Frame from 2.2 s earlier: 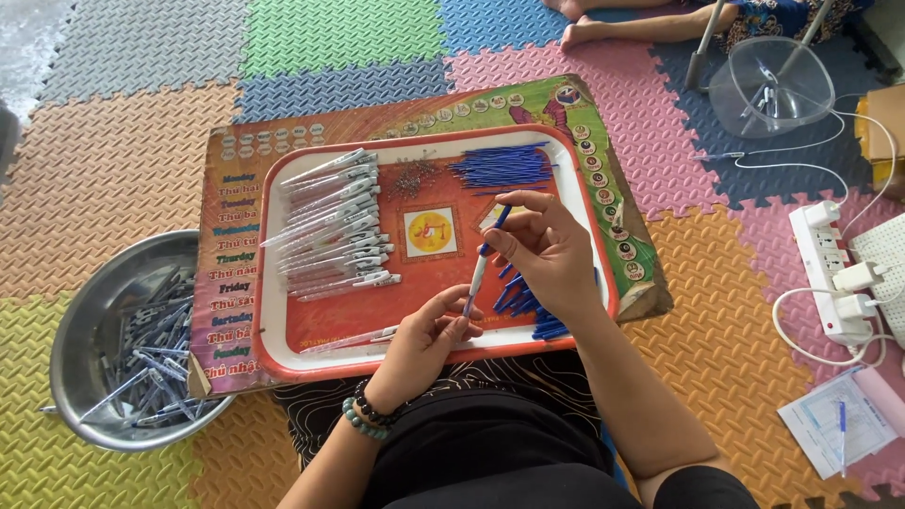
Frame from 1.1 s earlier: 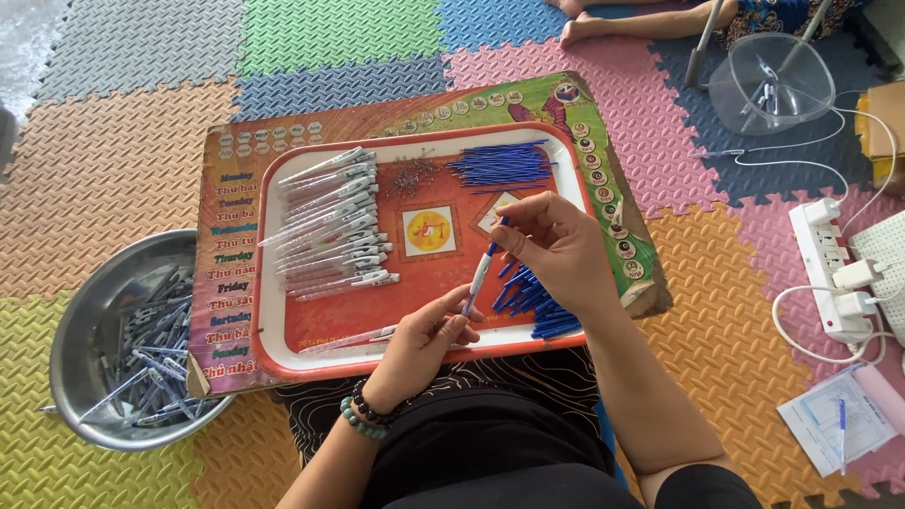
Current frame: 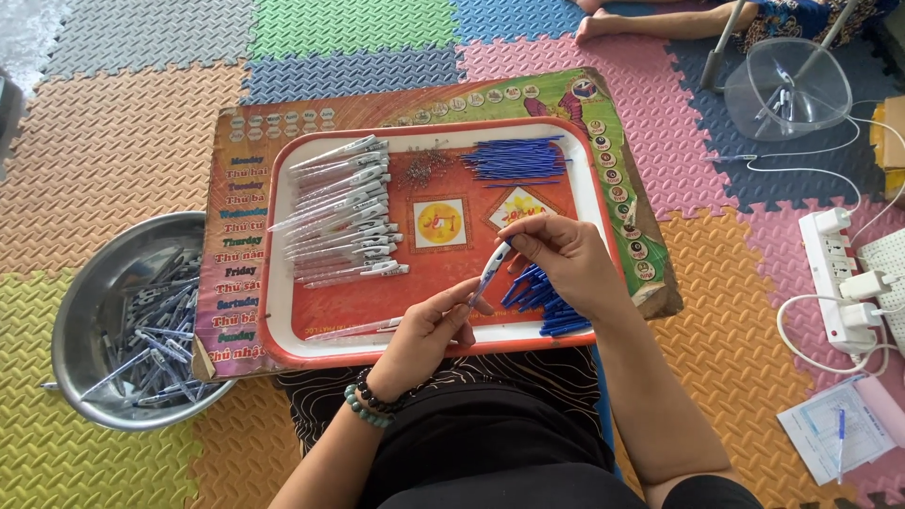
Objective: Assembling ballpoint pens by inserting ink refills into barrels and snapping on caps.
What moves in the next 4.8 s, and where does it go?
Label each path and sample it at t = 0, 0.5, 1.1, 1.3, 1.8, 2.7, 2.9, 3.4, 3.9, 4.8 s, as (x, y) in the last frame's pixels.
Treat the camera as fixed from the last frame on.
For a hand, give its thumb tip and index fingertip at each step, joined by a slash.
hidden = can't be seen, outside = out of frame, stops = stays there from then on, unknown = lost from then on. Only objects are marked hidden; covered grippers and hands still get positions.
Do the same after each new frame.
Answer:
clear pen with white clip and blue top: (489, 269) (493, 271) (489, 268) (419, 253) (94, 278) hidden hidden hidden hidden hidden
clear pen barrel with white clip: (359, 329) (359, 329) (359, 329) (359, 329) (359, 329) (402, 304) (392, 306) (379, 294) (383, 292) (458, 266)
clear pen barrel with white clip: hidden hidden hidden (411, 324) (411, 324) (411, 324) (411, 324) (402, 294) (386, 308) (386, 308)
pile of blue pen caps: (544, 298) (544, 298) (544, 298) (544, 298) (544, 298) (544, 298) (549, 274) (550, 240) stops
left hand: (463, 309)/(481, 279) (470, 309)/(484, 277) (467, 308)/(478, 274) (417, 301)/(421, 259) (101, 318)/(85, 295) (378, 332)/(381, 313) (380, 326)/(386, 310) (387, 300)/(387, 282) (390, 285)/(395, 268) (417, 272)/(429, 253)
right hand: (516, 236)/(503, 236) (517, 240)/(512, 241) (524, 232)/(513, 219) (538, 185)/(539, 177) (468, 182)/(469, 181) (572, 302)/(556, 251) (543, 318)/(522, 271) (460, 200)/(457, 189) (423, 176)/(428, 170) (450, 168)/(445, 157)

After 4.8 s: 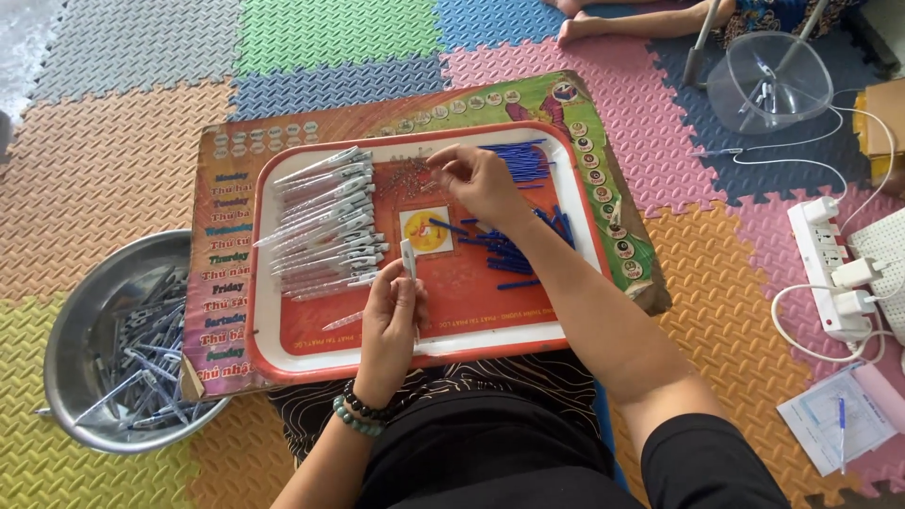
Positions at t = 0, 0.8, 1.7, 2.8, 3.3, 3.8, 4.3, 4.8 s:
clear pen barrel with white clip: (412, 280) (400, 291) (412, 293) (456, 298) (445, 334) (457, 342) (458, 340) (429, 326)
small metal spring: (430, 171) (424, 223) hidden hidden hidden hidden hidden hidden
blue ink refill: hidden hidden hidden (496, 156) (450, 268) (466, 278) (461, 282) (441, 299)
left hand: (401, 282)/(413, 263) (416, 288)/(424, 261) (418, 289)/(426, 263) (434, 296)/(437, 277) (444, 316)/(432, 268) (451, 327)/(449, 292) (451, 328)/(451, 289) (446, 319)/(433, 270)
right hand: (432, 177)/(426, 166) (425, 226)/(411, 200) (440, 193)/(424, 172) (515, 126)/(512, 137) (454, 267)/(438, 255) (488, 261)/(467, 247) (467, 267)/(449, 252) (519, 262)/(504, 218)

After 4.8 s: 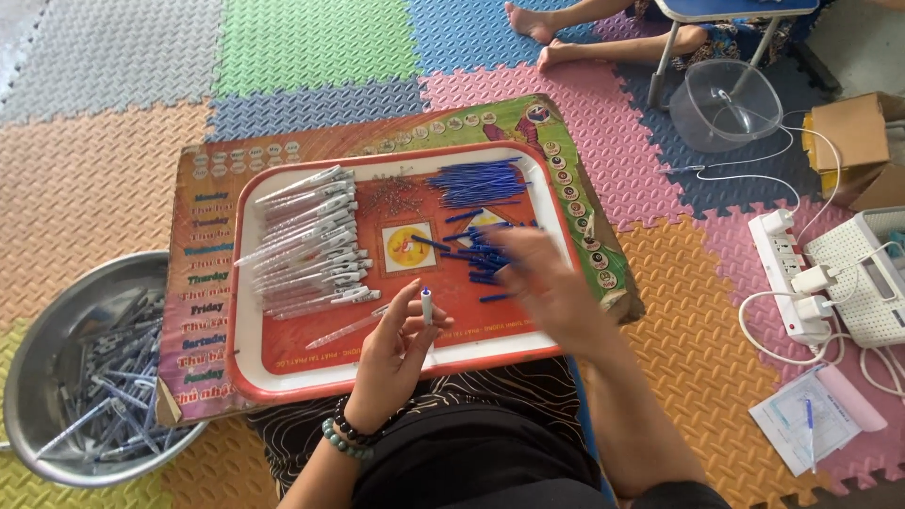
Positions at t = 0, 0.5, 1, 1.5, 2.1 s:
clear pen barrel with white clip: (427, 320) (415, 296) (423, 300) (420, 297) (449, 278)
blue ink refill: (427, 311) (417, 301) (424, 307) (421, 306) (490, 235)
blue pen cap: (495, 298) (495, 297) (420, 244) (410, 247) (517, 205)
left hand: (432, 330)/(419, 283) (418, 308)/(414, 271) (425, 313)/(424, 276) stops
right hand: (502, 272)/(486, 231) (500, 298)/(504, 296) (444, 249)/(416, 227) (421, 253)/(409, 241) (531, 188)/(535, 190)

